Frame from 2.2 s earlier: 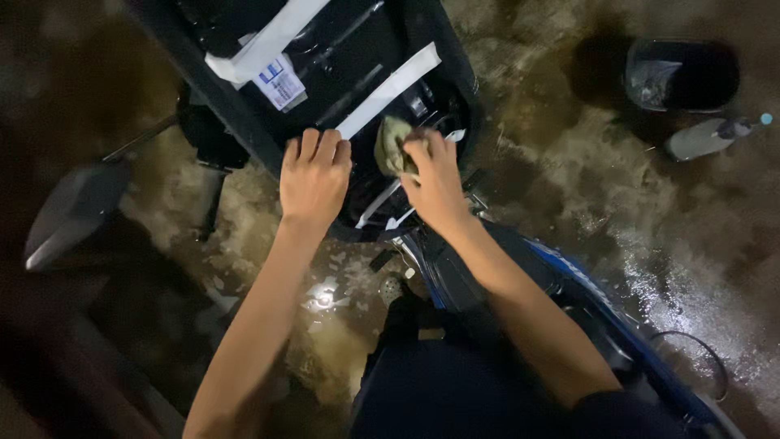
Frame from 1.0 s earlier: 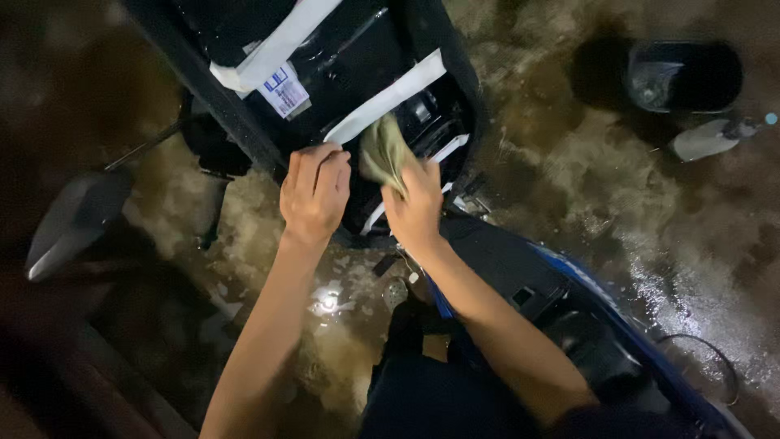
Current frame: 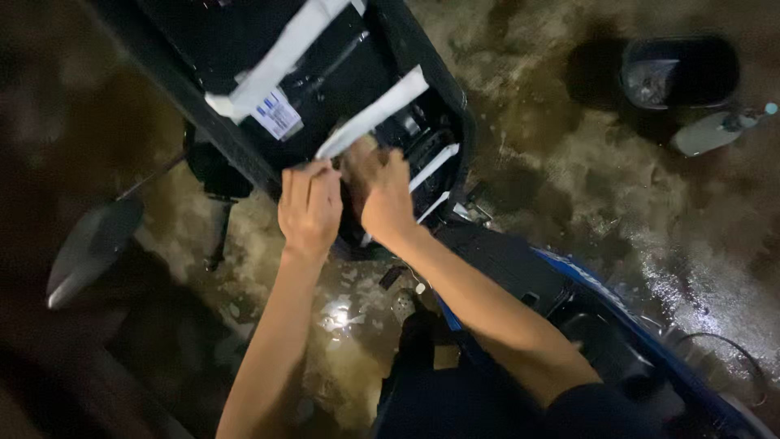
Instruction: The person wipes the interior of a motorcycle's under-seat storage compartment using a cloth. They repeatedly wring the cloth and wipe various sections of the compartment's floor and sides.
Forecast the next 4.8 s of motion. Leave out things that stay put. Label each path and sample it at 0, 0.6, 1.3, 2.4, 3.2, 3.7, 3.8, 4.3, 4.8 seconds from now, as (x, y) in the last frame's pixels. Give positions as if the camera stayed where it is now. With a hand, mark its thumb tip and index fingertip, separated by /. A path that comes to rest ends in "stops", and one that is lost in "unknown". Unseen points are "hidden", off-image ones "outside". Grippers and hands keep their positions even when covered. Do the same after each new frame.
pale yellow-green cloth: (361, 165) (351, 183) (457, 171) (404, 204) (448, 214) (430, 189) (440, 196) (474, 207) (425, 191)
left hand: (333, 161)/(330, 170) (332, 169)/(332, 172) (358, 162)/(359, 166) (360, 164)/(360, 174) (363, 163)/(361, 173) (360, 160)/(357, 175) (363, 161)/(357, 176) (410, 235)/(408, 215) (415, 257)/(417, 248)
right hand: (354, 168)/(348, 148) (365, 225)/(364, 219) (454, 179)/(454, 173) (407, 206)/(418, 189) (446, 216)/(463, 206) (433, 196)/(447, 188) (440, 197)/(451, 191) (464, 211)/(474, 206) (423, 198)/(434, 189)

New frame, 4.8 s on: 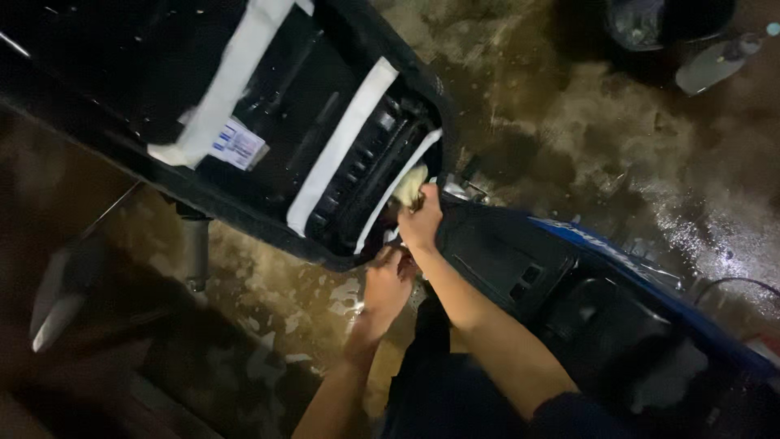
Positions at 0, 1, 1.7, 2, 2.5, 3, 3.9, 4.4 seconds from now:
pale yellow-green cloth: (409, 188) (392, 209) (402, 189) (403, 175) (421, 216) (487, 258) (532, 301) (431, 254)
left hand: (407, 262)/(407, 252) (386, 255)/(363, 230) (379, 261)/(359, 230) (379, 257)/(360, 231) (384, 265)/(360, 233) (395, 273)/(367, 239) (489, 311)/(486, 294) (338, 291)/(312, 279)
right hand: (408, 196)/(418, 185) (385, 224)/(398, 214) (405, 194)/(417, 186) (405, 182)/(413, 175) (411, 225)/(428, 216) (484, 278)/(495, 258) (538, 310)/(538, 282) (421, 284)/(433, 238)

